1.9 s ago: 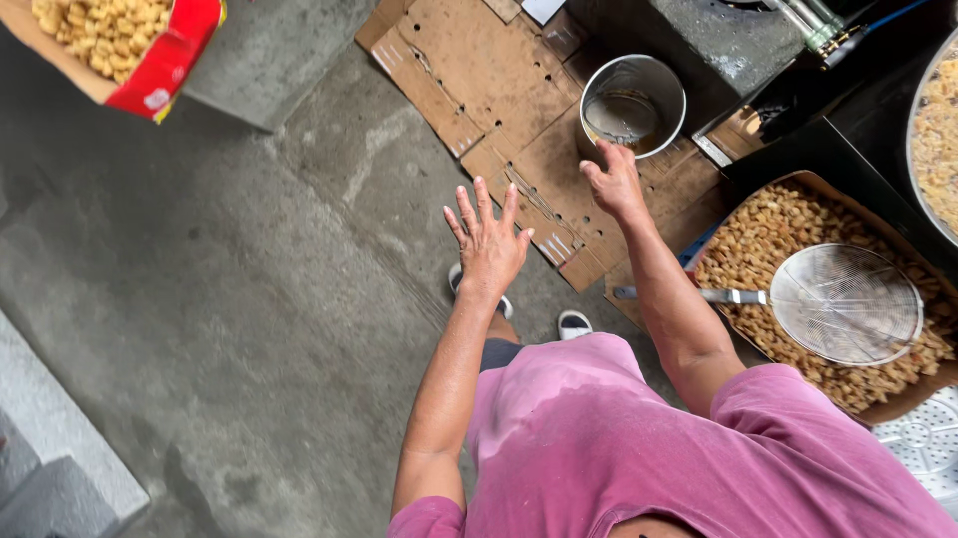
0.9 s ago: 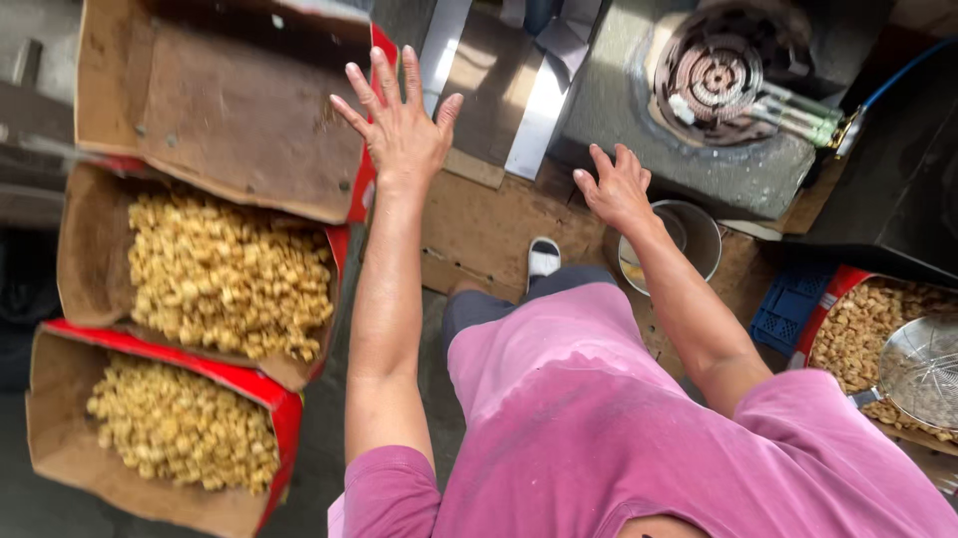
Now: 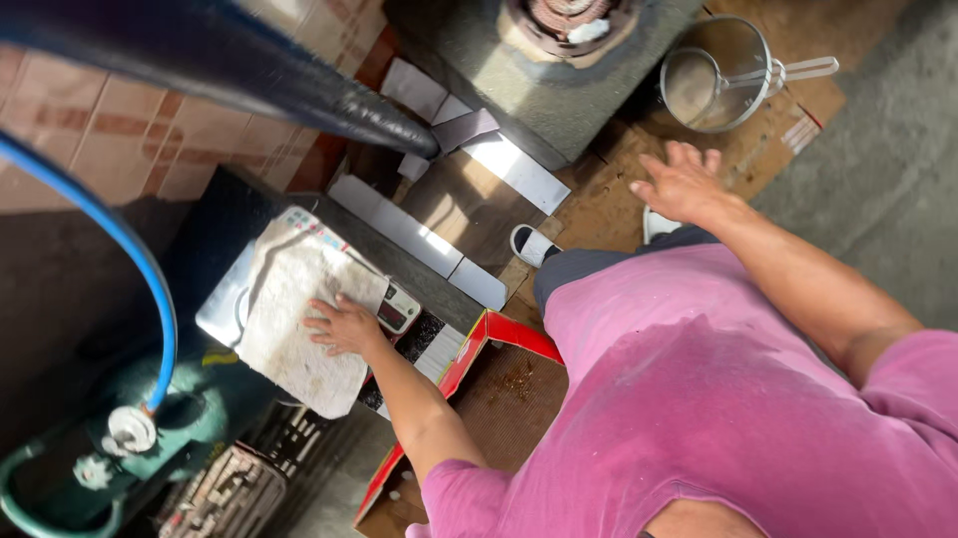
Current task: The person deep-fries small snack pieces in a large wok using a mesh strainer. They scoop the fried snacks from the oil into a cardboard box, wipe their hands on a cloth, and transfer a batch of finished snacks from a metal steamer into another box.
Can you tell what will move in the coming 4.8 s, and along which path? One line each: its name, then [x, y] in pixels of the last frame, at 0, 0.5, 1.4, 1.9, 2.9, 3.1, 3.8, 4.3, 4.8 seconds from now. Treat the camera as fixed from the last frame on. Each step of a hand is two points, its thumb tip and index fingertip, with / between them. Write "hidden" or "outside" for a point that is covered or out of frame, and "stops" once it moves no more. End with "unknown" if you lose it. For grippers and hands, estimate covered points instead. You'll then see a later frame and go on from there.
white cloth: [307, 317] [364, 273] [775, 356] [934, 432] outside outside [957, 325] [944, 328] [932, 328]
left hand: [339, 293]/[311, 297] [435, 230]/[408, 212] [811, 406]/[823, 370] [915, 456]/[918, 417] [957, 407]/[940, 401] [909, 364]/[894, 354] [900, 362]/[883, 355] [908, 365]/[892, 363] [904, 366]/[890, 366]
right hand: [634, 187]/[643, 158] [481, 224]/[470, 200] [822, 418]/[809, 371] [933, 467]/[941, 433] outside outside outside outside outside

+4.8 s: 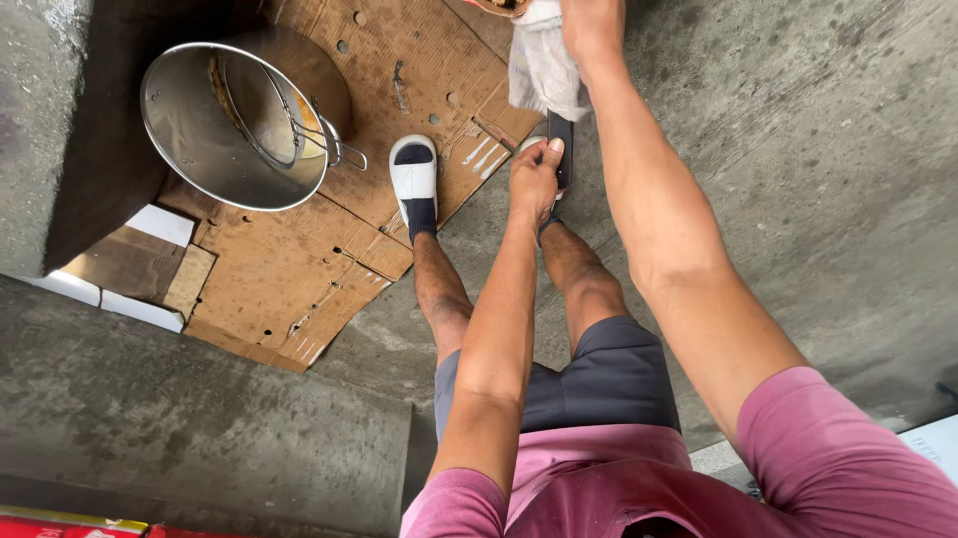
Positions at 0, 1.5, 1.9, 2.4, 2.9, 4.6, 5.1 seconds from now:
white cloth: [542, 63] [550, 216] [567, 170] [348, 254] [233, 464] outside outside
long-handled wire mesh strainer: [560, 134] [549, 71] outside stops
left hand: [556, 143]/[554, 150] [562, 94]/[557, 90] [576, 183]/[535, 144] [450, 276]/[413, 231] [230, 423]/[219, 388] outside outside
right hand: outside [558, 203]/[563, 201] [605, 188]/[559, 165] [390, 185]/[378, 169] [207, 464]/[240, 403] unknown

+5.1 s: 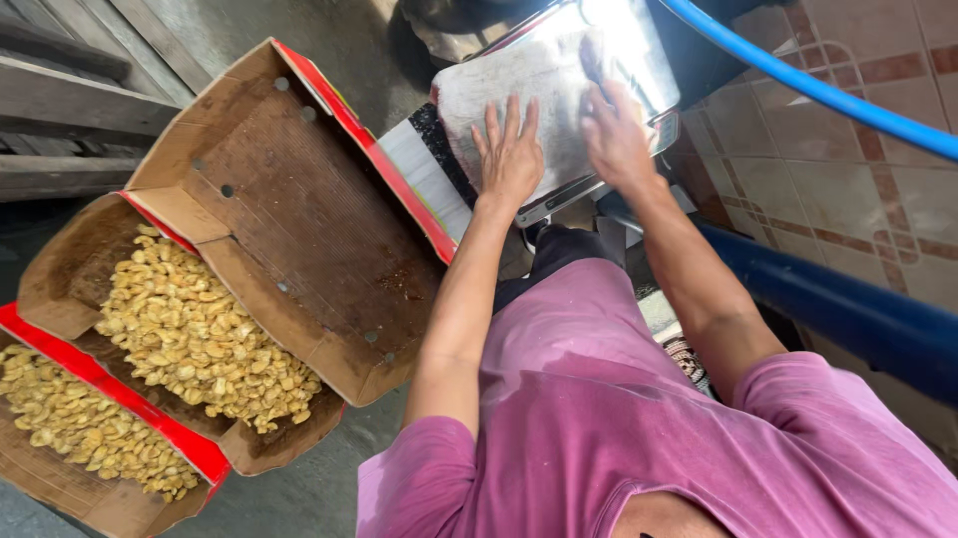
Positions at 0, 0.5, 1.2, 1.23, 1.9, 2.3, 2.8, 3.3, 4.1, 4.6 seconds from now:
white cloth: [527, 108] [530, 115] [560, 69] [560, 69] [560, 69] [560, 69] [560, 69] [560, 69] [560, 69] hidden
left hand: [540, 145]/[534, 100] [535, 155]/[513, 114] [609, 165]/[617, 126] [617, 188]/[629, 153] [545, 450]/[560, 443] outside outside outside outside outside
right hand: [582, 123]/[586, 89] [557, 113]/[568, 65] [657, 224]/[700, 195] [661, 246]/[705, 222] [538, 513]/[568, 515] outside outside outside outside outside

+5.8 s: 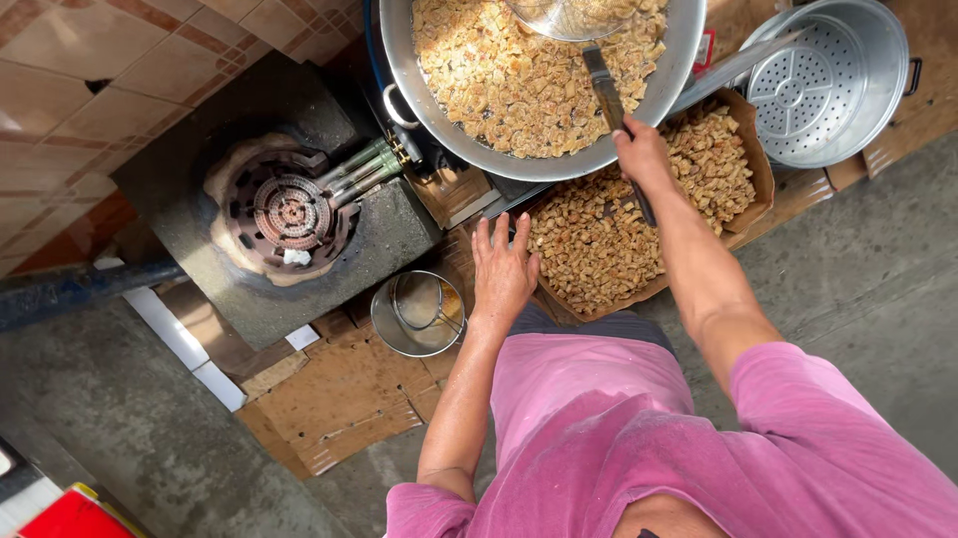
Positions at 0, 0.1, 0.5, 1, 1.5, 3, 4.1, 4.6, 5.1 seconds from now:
long-handled wire mesh strainer: [572, 12] [562, 16] [506, 56] [502, 91] [547, 91] [504, 7] [539, 67] [580, 27] outside
left hand: [535, 257]/[524, 216] [537, 252]/[524, 212] [553, 247]/[537, 211] [573, 256]/[555, 225] [622, 219]/[620, 178] [533, 206]/[527, 165] [609, 226]/[606, 184] [619, 221]/[619, 181] [573, 223]/[576, 181]
right hand: [624, 140]/[633, 121] [622, 146]/[628, 128] [628, 163]/[629, 140] [656, 167]/[648, 143] [688, 189]/[685, 165] [605, 138]/[608, 118] [681, 148]/[671, 125] [677, 155]/[680, 132] [636, 116]/[644, 95]

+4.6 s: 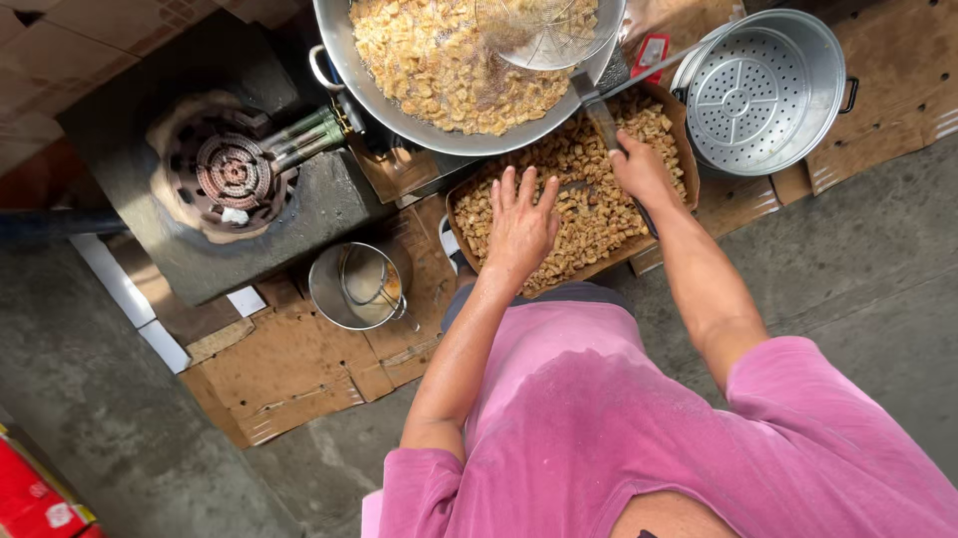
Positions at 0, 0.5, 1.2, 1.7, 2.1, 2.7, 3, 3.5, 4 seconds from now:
long-handled wire mesh strainer: [551, 25] outside [416, 16] [440, 38] [475, 47] [528, 35] outside outside [401, 20]
left hand: [554, 213]/[555, 174] [508, 211]/[511, 171] [458, 204]/[458, 164] [473, 203]/[471, 161] [502, 205]/[499, 166] [520, 212]/[520, 171] [508, 211]/[511, 173] [450, 197]/[446, 155] [434, 202]/[428, 163]
right hand: [623, 156]/[631, 134] [584, 114]/[596, 95] [515, 152]/[525, 130] [556, 151]/[563, 127] [595, 142]/[596, 119] [608, 166]/[617, 145] [581, 114]/[592, 95] [511, 129]/[520, 112] [524, 155]/[532, 135]

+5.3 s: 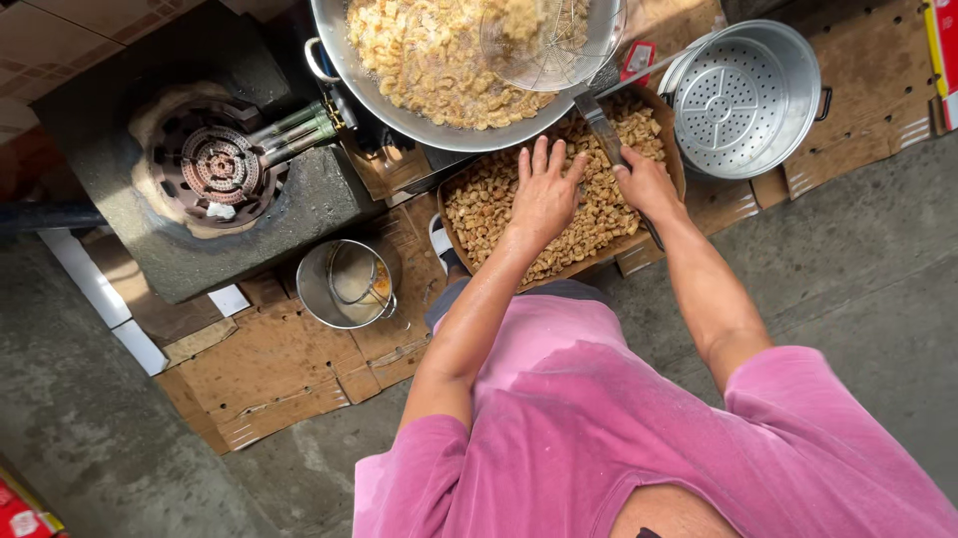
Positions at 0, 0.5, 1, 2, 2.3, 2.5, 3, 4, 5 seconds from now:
long-handled wire mesh strainer: [551, 36] outside outside [443, 42] [461, 61] [490, 39] outside outside [383, 35]
left hand: [573, 189]/[582, 151] [518, 179]/[520, 136] [462, 180]/[457, 135] [495, 191]/[491, 152] [502, 195]/[498, 155] [504, 195]/[502, 154] [505, 180]/[508, 138] [401, 113]/[385, 60] [434, 187]/[423, 136]
right hand: [624, 165]/[633, 140] [582, 115]/[588, 98] [532, 118]/[540, 101] [560, 138]/[564, 118] [584, 148]/[581, 121] [593, 134]/[596, 109] [564, 101]/[575, 85] [495, 93]/[505, 76] [515, 120]/[515, 98]

